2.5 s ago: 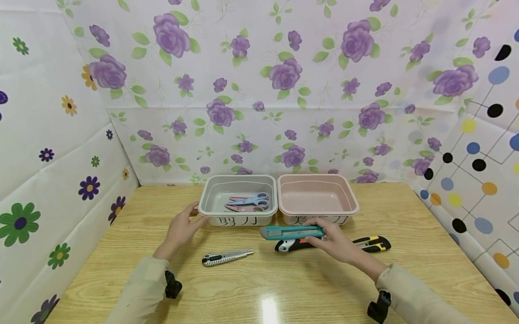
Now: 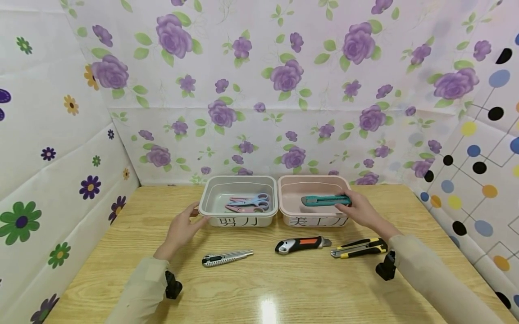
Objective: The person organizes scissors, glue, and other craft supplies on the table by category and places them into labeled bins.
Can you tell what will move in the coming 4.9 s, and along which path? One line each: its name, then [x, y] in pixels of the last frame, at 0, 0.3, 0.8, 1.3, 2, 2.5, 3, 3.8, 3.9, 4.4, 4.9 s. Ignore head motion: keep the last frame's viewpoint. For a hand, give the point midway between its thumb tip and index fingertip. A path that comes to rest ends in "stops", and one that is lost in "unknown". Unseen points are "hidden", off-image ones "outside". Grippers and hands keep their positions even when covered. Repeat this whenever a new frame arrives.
teal utility knife: [326, 201] [325, 202] [324, 204] [323, 204] [321, 204] [321, 204] [310, 207] stops
right hand: [329, 200] [327, 201] [326, 201] [326, 200] [325, 201] [326, 201] [326, 200] [339, 205] [342, 207] [355, 220] [362, 232]

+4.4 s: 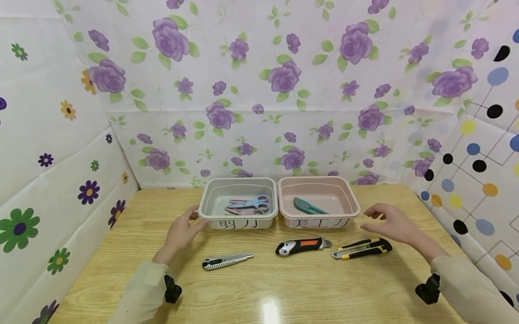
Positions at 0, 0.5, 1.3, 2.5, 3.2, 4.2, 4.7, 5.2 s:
yellow and black utility knife: [362, 248] [362, 248] [362, 248] [359, 245] [357, 241] [351, 229] [346, 221] [343, 216]
right hand: [356, 220] [362, 233] [365, 244] [362, 241] [360, 237] [353, 226] [349, 218] [346, 213]

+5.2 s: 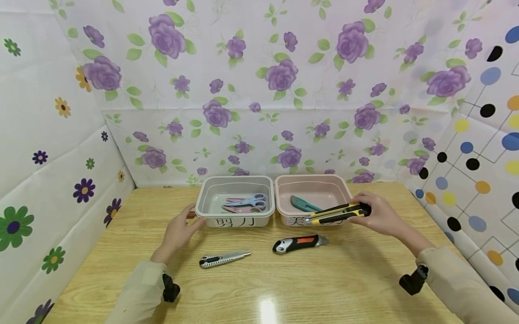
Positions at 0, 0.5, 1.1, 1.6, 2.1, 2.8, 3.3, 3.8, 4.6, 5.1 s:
yellow and black utility knife: [339, 213] [338, 206] [335, 201] [330, 200] [322, 202] [318, 203] [318, 203] [315, 204] [314, 204] [312, 207]
right hand: [342, 210] [341, 204] [337, 199] [332, 198] [324, 198] [319, 199] stops

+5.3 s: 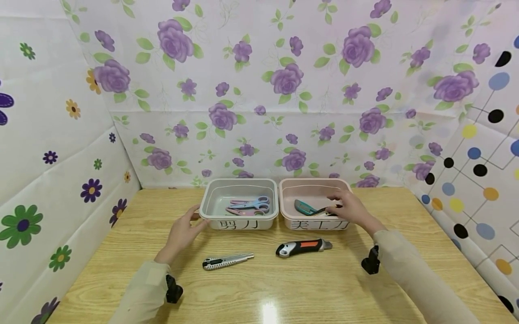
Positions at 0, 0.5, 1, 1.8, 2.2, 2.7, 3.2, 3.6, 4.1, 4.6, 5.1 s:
right hand: [321, 201] [324, 201] [323, 201] [318, 206] [316, 212] [317, 220] [316, 230] [314, 237] [315, 242] [312, 244] [307, 245]

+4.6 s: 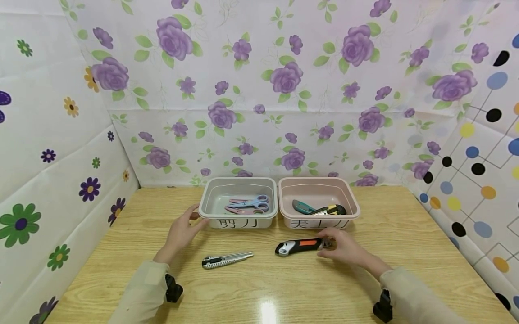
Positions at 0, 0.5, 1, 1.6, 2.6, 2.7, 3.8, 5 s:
black, orange and silver utility knife: [303, 245] [303, 245] [303, 245] [302, 246] [301, 247] [301, 248] [305, 245] [313, 230]
right hand: [311, 243] [307, 243] [304, 243] [304, 245] [304, 246] [304, 246] [307, 244] [314, 229]

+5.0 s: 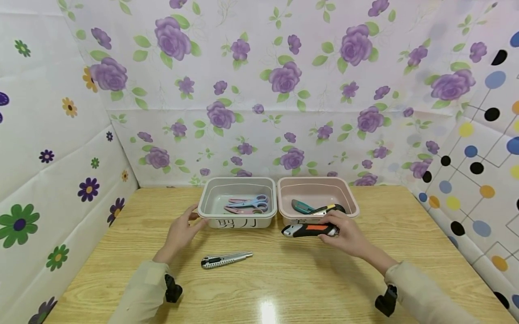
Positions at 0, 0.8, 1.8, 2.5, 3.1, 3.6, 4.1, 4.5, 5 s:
black, orange and silver utility knife: [311, 229] [320, 215] [333, 202] [326, 201] [319, 203] [316, 205] stops
right hand: [313, 229] [322, 216] [334, 202] [328, 203] [321, 202] stops

